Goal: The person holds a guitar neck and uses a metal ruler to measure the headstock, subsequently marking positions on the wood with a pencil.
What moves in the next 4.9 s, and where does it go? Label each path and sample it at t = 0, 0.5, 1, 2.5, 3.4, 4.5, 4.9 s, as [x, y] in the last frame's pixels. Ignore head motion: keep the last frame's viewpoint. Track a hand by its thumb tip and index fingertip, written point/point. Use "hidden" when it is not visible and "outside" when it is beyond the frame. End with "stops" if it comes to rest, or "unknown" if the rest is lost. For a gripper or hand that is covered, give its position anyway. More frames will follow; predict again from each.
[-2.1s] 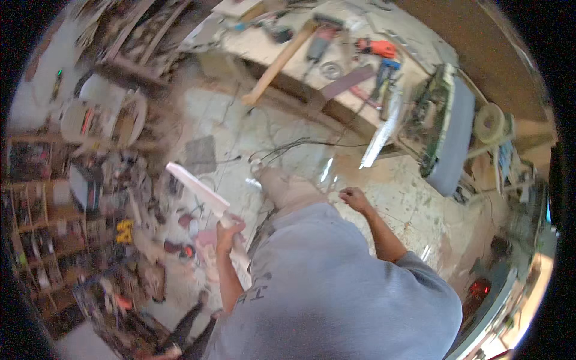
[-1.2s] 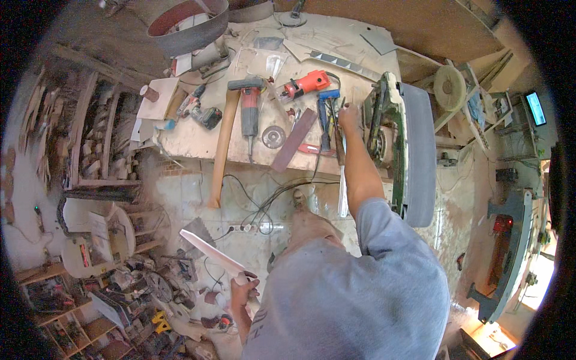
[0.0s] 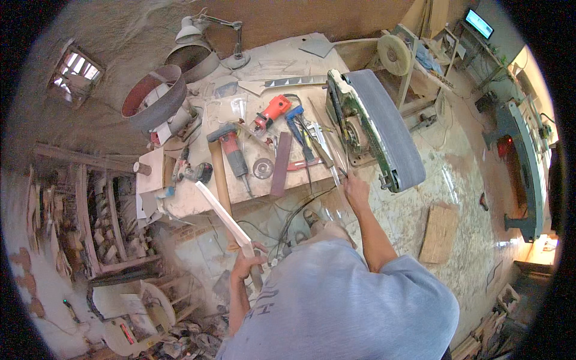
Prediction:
guitar neck with pointed headstock: [247, 247] [229, 242] [297, 149] [382, 113] [393, 127] stops
long metal ruler: [331, 144] [326, 142] [443, 140] [430, 209] [431, 178] [438, 173] [437, 179]
black pencil: [347, 176] [358, 204] [428, 227] [444, 274] [475, 194] [474, 176] [466, 167]
left hand: [264, 258]/[263, 253] [250, 266]/[258, 247] [293, 145]/[306, 166] [395, 136]/[388, 117] [419, 168]/[421, 171] [405, 155]/[404, 147] [405, 156]/[398, 150]
right hand: [345, 180]/[348, 175] [351, 202]/[354, 198] [423, 217]/[416, 223] [440, 263]/[434, 274] [466, 193]/[473, 202] [468, 178]/[472, 181] [461, 173]/[459, 172]

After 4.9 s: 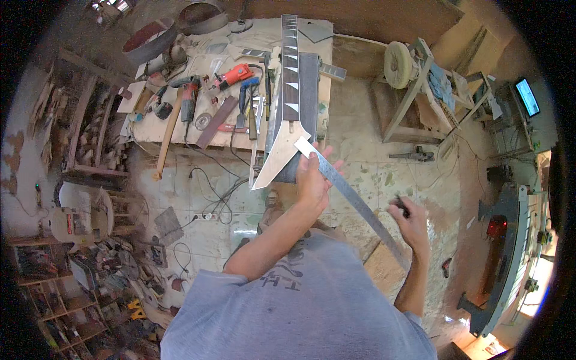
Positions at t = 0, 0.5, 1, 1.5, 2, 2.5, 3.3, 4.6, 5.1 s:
long metal ruler: [356, 200] [351, 189] [349, 190] [350, 192] [351, 193] [351, 192] [350, 190] [331, 214] [331, 213]
black pencil: [402, 206] [376, 197] [373, 203] [376, 204] [390, 185] [358, 133] [322, 123] [354, 228] [355, 227]
left hand: [311, 152]/[315, 146] [313, 155]/[325, 154] [314, 155]/[336, 152] [316, 156]/[336, 155] [314, 156]/[337, 156] [316, 154]/[337, 153] [325, 154]/[337, 148] [288, 177]/[303, 171] [287, 175]/[297, 166]
right hand: [388, 208]/[392, 208] [367, 198]/[371, 199] [365, 203]/[369, 204] [366, 204]/[370, 204] [393, 171]/[387, 156] [339, 138]/[333, 137] [305, 134]/[308, 134] [336, 221]/[342, 225] [336, 218]/[342, 223]

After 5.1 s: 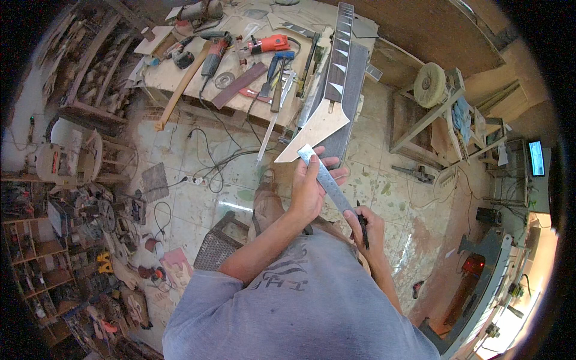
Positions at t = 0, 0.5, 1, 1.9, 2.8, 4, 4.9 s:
long metal ruler: [344, 206] [346, 206] [349, 213] [351, 213] [359, 146] [270, 168] [264, 170]
black pencil: [363, 226] [365, 225] [399, 184] [321, 131] [351, 234] [220, 204] [219, 205]
left hand: [311, 155]/[321, 149] [311, 156]/[320, 148] [314, 156]/[322, 149] [318, 157]/[323, 147] [331, 60]/[343, 61] [320, 123]/[343, 117] [315, 125]/[338, 119]
right hand: [347, 213]/[350, 220] [348, 213]/[353, 218] [376, 174]/[370, 163] [305, 143]/[314, 145] [339, 202]/[336, 198] [234, 189]/[245, 190] [234, 191]/[247, 189]

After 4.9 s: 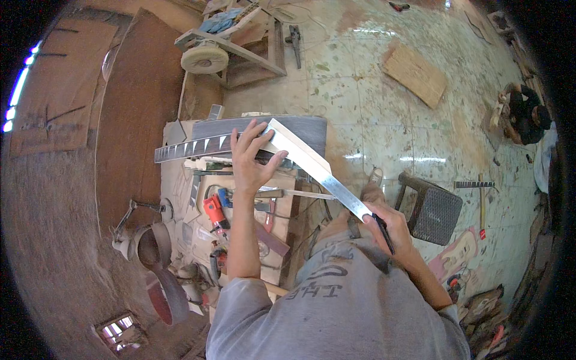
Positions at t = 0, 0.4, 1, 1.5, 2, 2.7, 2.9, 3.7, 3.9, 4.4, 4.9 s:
black pencil: [383, 231] [383, 231] [384, 226] [384, 228] [397, 207] [305, 126] [301, 125] [322, 137] [343, 153] [368, 216] [365, 222]
left hand: [285, 154]/[272, 134] [282, 154]/[270, 134] [284, 154]/[270, 135] [286, 155]/[270, 135] [288, 157]/[271, 135] [290, 158]/[272, 134] [290, 158]/[271, 134] [289, 156]/[271, 133] [289, 156]/[272, 132] [282, 150]/[269, 136] [276, 145]/[264, 128]
right hand: [368, 219]/[363, 206] [368, 218]/[363, 207] [367, 217]/[363, 207] [367, 219]/[363, 212] [375, 189]/[373, 176] [287, 127]/[283, 124] [283, 127]/[281, 125] [306, 140]/[301, 140] [326, 156]/[321, 156] [354, 214]/[356, 195] [353, 219]/[359, 202]

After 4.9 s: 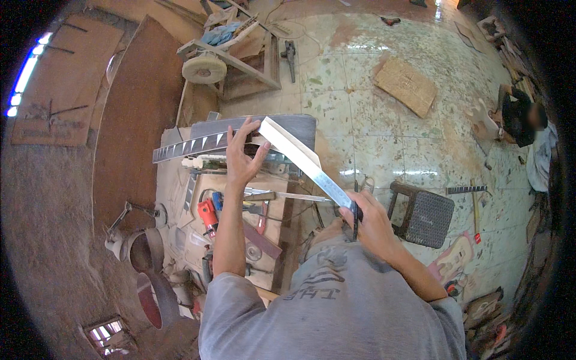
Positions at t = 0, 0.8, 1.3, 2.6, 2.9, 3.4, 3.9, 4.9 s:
long metal ruler: [330, 188] [319, 184] [320, 183] [365, 105] [361, 99] [359, 99] [360, 98] [323, 168]
black pencil: [356, 214] [349, 212] [351, 212] [390, 74] [378, 68] [375, 68] [377, 67] [351, 202]
left hand: [269, 143]/[259, 127] [272, 148]/[258, 130] [273, 149]/[260, 131] [315, 169]/[321, 167] [316, 166]/[322, 166] [316, 167]/[321, 166] [316, 165]/[322, 164] [236, 128]/[228, 115]
right hand: [343, 211]/[348, 195] [338, 214]/[342, 195] [341, 211]/[345, 193] [377, 90]/[383, 86] [368, 85]/[374, 79] [366, 85]/[372, 77] [366, 85]/[374, 77] [338, 192]/[337, 170]

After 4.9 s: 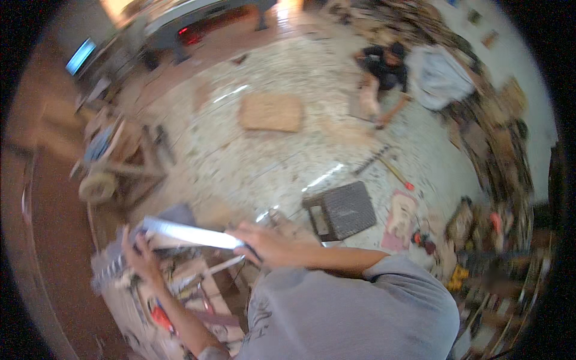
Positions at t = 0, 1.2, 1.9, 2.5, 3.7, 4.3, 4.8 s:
long metal ruler: [214, 238] [228, 244] stops
black pencil: [252, 252] [268, 251] [257, 249] stops
left hand: [137, 236]/[126, 227] [144, 227]/[143, 217] [161, 228]/[150, 222] stops
right hand: [237, 251]/[226, 234] [259, 258]/[249, 241] [249, 255]/[238, 239] stops

